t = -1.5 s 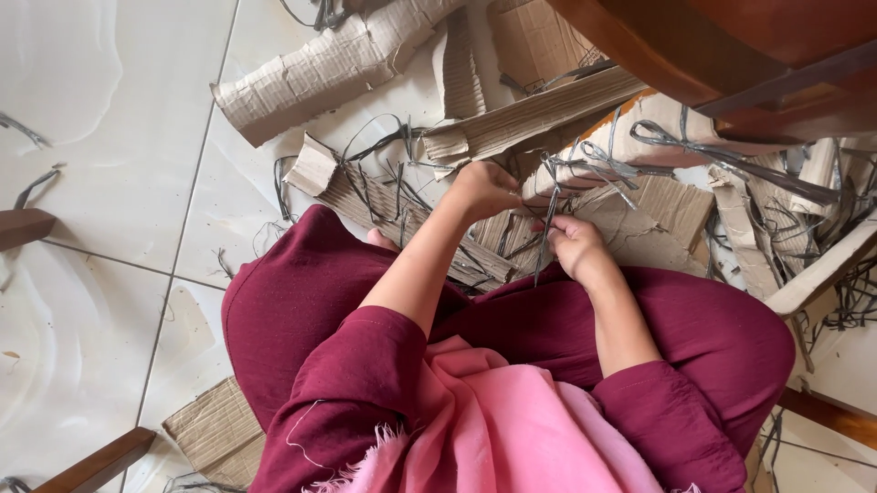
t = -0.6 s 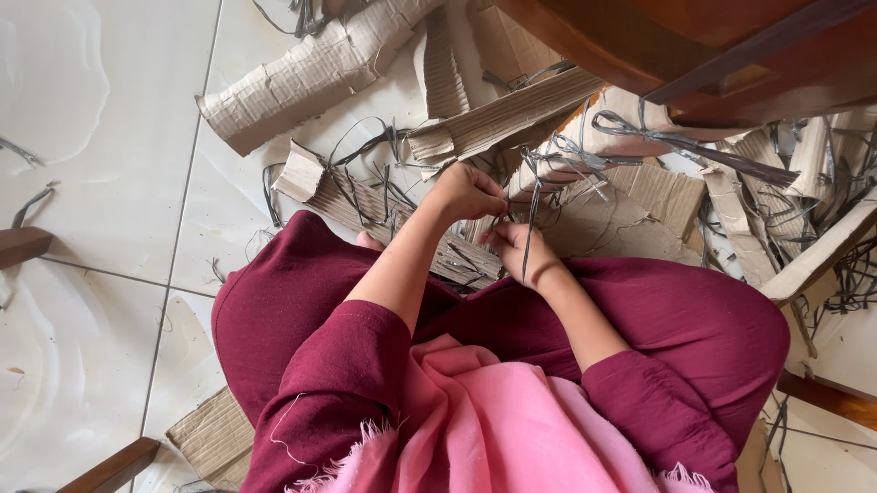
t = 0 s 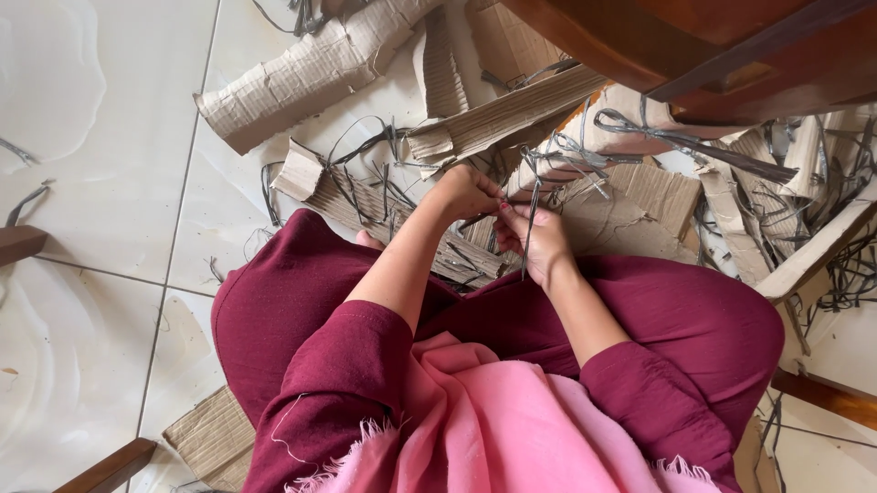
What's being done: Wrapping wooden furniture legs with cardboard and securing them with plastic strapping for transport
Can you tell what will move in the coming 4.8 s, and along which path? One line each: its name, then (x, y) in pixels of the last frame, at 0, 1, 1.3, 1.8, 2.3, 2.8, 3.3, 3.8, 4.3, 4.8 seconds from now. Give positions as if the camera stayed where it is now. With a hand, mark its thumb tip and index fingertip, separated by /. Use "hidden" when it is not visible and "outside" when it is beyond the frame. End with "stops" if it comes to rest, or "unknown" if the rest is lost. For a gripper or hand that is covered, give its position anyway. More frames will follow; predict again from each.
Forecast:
right hand: (501, 208)/(497, 215) (507, 202)/(510, 203) (507, 204)/(524, 203) (508, 205)/(525, 204) (497, 208)/(510, 203) (505, 223)/(499, 221) (525, 230)/(519, 240) (547, 257)/(547, 247) (503, 241)/(508, 231) (504, 234)/(501, 245)

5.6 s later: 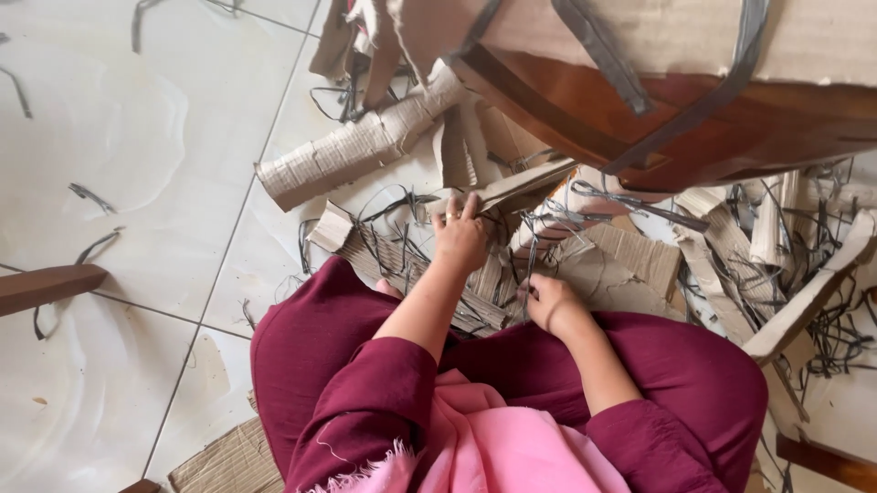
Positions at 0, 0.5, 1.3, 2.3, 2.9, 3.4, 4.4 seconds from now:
rolled corrugated cardboard sleeve: (359, 144) (359, 144) (359, 144) (212, 207) (180, 149) stops
brown corrugated cardboard strip: (454, 148) (454, 148) (432, 159) (351, 204) (336, 246) (314, 256) (314, 256)
long folded cardboard strip: (504, 189) (451, 203) (491, 208) (437, 260) (307, 280) stops
cardboard strip with pale folded end: (393, 263) (395, 263) (306, 272) hidden hidden hidden hidden
dark plastic strap length: hidden hidden hidden (370, 133) (370, 133) (396, 156) (404, 174)
left hand: (483, 245)/(479, 231) (426, 288)/(413, 270) (421, 177)/(403, 163) (410, 188)/(406, 180) (396, 186)/(393, 173) (422, 214)/(430, 198) (429, 229)/(440, 225)
right hand: (521, 295)/(523, 292) (497, 297)/(491, 294) (429, 215)/(438, 203) (420, 215)/(423, 192) (403, 179)/(407, 145) (383, 297)/(377, 292) (543, 258)/(558, 257)

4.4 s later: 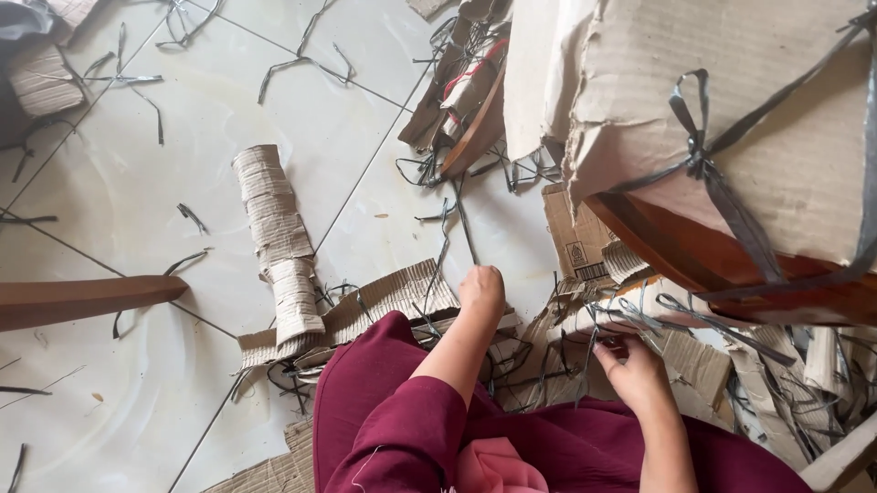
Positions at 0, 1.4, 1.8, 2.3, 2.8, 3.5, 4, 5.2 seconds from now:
wooden chair partly wrapped in cardboard: (713, 164) (643, 110) (590, 97) (582, 89) (582, 89) (582, 89) (546, 106) (540, 74)
brown corrugated cardboard strip: (373, 301) (373, 301) (373, 301) (373, 301) (382, 299) (467, 292) hidden hidden
dark plastic strap length: (467, 240) (433, 331) (428, 330) (432, 333) (439, 329) hidden hidden hidden
left hand: (484, 295)/(494, 292) (518, 378)/(500, 364) (497, 396)/(464, 382) (558, 393)/(529, 397) (579, 427)/(557, 420) (548, 316)/(555, 310) (536, 274)/(553, 261) (439, 206)/(445, 176)
right hand: (598, 345)/(610, 345) (453, 251)/(469, 234) (428, 230)/(440, 228) (429, 256)/(446, 237) (470, 293)/(476, 298) (600, 280)/(603, 291) (583, 267)/(589, 275) (455, 278)/(494, 260)

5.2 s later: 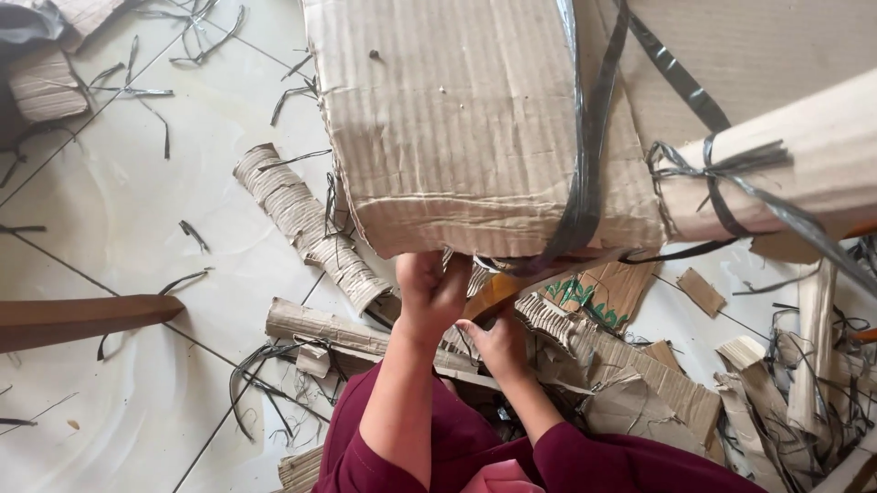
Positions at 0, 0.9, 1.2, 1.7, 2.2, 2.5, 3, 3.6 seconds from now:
wooden chair partly wrapped in cardboard: (562, 137) (535, 130) (543, 110) (548, 122) (649, 147) (667, 160) (653, 164) (662, 158)
left hand: (457, 253)/(468, 227) (535, 283)/(521, 272) (521, 278)/(511, 283) (512, 297)/(507, 294) (540, 320)/(534, 306) (569, 328)/(560, 283) (582, 326)/(566, 281) (506, 385)/(486, 346)
right hand: (457, 317)/(496, 301) (570, 357)/(576, 350) (803, 260)/(701, 169) (850, 234)/(698, 203) outside/(805, 278) outside/(873, 260) outside/(853, 255) (547, 401)/(563, 375)

